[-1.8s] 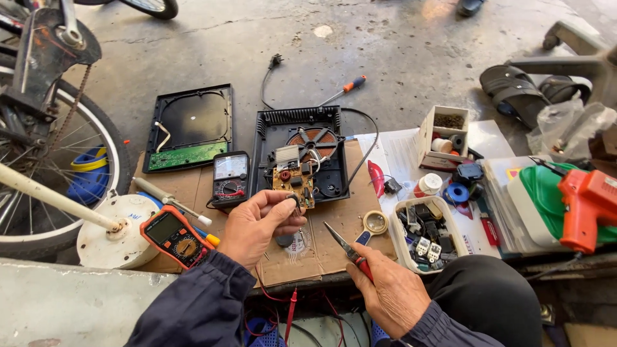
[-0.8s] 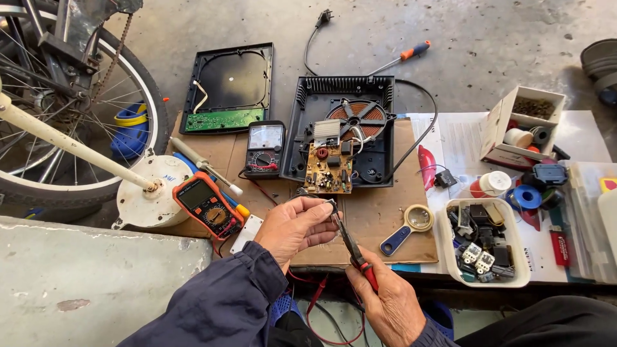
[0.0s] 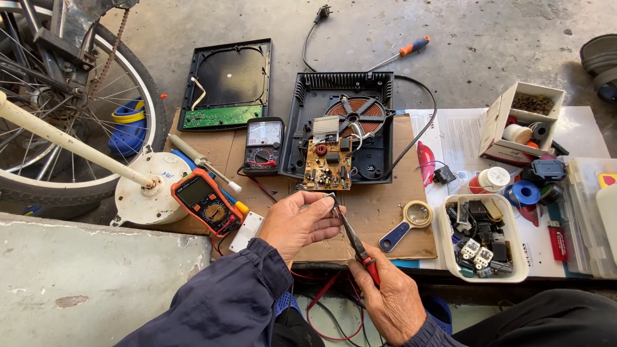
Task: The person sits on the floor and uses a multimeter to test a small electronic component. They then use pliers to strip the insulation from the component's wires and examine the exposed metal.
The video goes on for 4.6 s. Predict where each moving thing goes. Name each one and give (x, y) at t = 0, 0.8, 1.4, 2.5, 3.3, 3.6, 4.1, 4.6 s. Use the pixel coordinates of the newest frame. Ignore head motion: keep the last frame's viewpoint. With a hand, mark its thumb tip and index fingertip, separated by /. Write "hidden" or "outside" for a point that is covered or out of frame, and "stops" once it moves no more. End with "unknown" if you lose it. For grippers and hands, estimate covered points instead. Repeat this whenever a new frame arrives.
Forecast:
red-handled needle-nose pliers: (363, 256) (366, 255) (370, 259) (372, 261) (371, 259) (370, 258) (370, 260) (360, 290)
small black electronic component with metal leads: (333, 200) (342, 202) (346, 208) (347, 204) (351, 208) (351, 208) (348, 211) (339, 219)
left hand: (329, 199)/(329, 202) (339, 200)/(338, 201) (345, 202)/(344, 203) (344, 198)/(347, 198) (348, 203)/(353, 203) (347, 202)/(353, 201) (344, 205)/(350, 206) (336, 211)/(338, 215)
right hand: (354, 266)/(353, 243) (357, 266)/(357, 255) (360, 268)/(361, 259) (362, 268)/(360, 241) (361, 266)/(360, 240) (361, 266)/(360, 242) (356, 265)/(354, 257) (348, 292)/(331, 300)

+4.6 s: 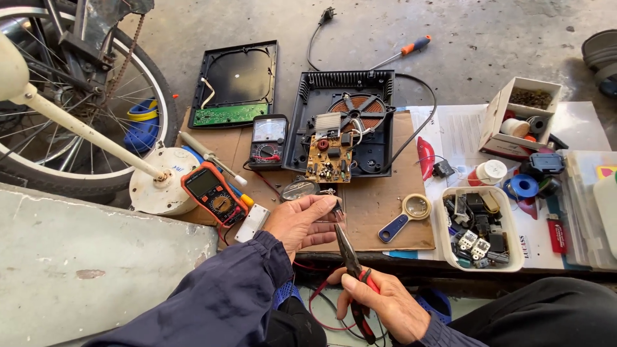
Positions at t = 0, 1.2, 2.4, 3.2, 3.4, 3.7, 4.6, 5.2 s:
small black electronic component with metal leads: (336, 206) (338, 212) (332, 209) (336, 212) (335, 211) (335, 212) (334, 216) (328, 217)
left hand: (333, 198)/(336, 202) (335, 204)/(340, 209) (328, 200)/(332, 203) (333, 203)/(337, 208) (332, 203)/(337, 208) (332, 202)/(336, 209) (332, 208)/(334, 214) (326, 205)/(326, 221)
right hand: (344, 274)/(328, 283) (347, 271)/(328, 280) (340, 282)/(322, 288) (348, 273)/(328, 283) (348, 271)/(329, 284) (349, 272)/(335, 289) (354, 275)/(339, 297) (347, 278)/(335, 299)

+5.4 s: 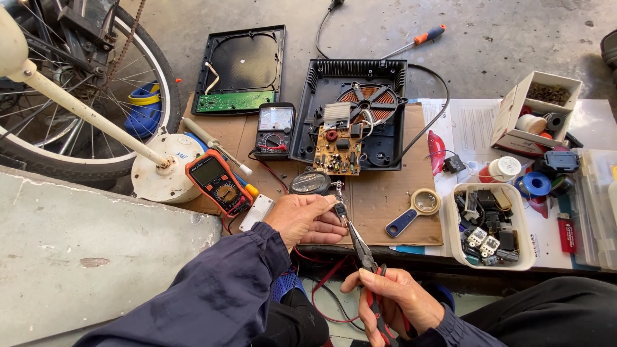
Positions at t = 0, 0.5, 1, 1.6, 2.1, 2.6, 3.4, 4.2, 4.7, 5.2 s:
red-handled needle-nose pliers: (370, 267) (380, 252) (345, 223) stops
small black electronic component with metal leads: (340, 209) (315, 187) (313, 265) (356, 251) (356, 247) hidden hidden hidden hidden hidden
gold-rimmed magnifying glass with blue handle: (416, 209) (416, 209) (416, 207) (422, 215) (445, 210) (365, 262) (360, 272) stops
left hand: (336, 198)/(338, 215) (317, 179)/(314, 185) (321, 274)/(322, 254) (363, 259)/(353, 236) (364, 255)/(355, 235) (363, 255)/(352, 233) (368, 267)/(361, 239) stops
right hand: (360, 271)/(344, 295) (361, 251)/(363, 277) (395, 209)/(420, 213) (410, 226)/(434, 222) (435, 227)/(431, 217) (379, 266)/(367, 286) (370, 280)/(355, 262) stops

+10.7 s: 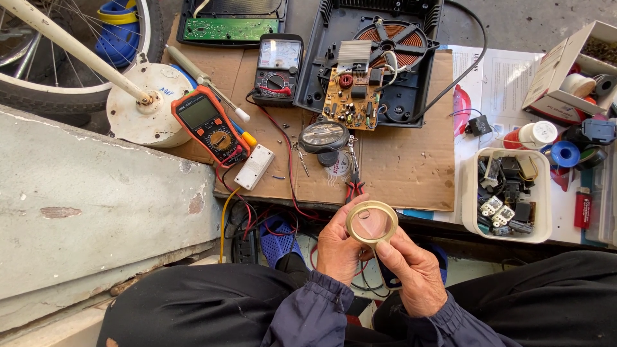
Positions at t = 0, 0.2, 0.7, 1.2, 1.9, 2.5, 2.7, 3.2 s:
gold-rimmed magnifying glass with blue handle: (375, 237) (375, 238) (374, 239) (374, 239) (374, 239) (373, 239) (373, 239) (391, 222)
left hand: (374, 228)/(371, 198) (374, 227)/(370, 198) (377, 231)/(370, 196) (378, 232)/(369, 195) (380, 227)/(366, 191) (379, 226)/(363, 190) (380, 225)/(362, 190) (369, 218)/(354, 190)
right hand: (379, 246)/(370, 224) (379, 247)/(369, 225) (378, 249)/(367, 228) (377, 248)/(365, 235) (377, 248)/(367, 229) (378, 249)/(365, 237) (377, 250)/(366, 235) (393, 229)/(376, 234)

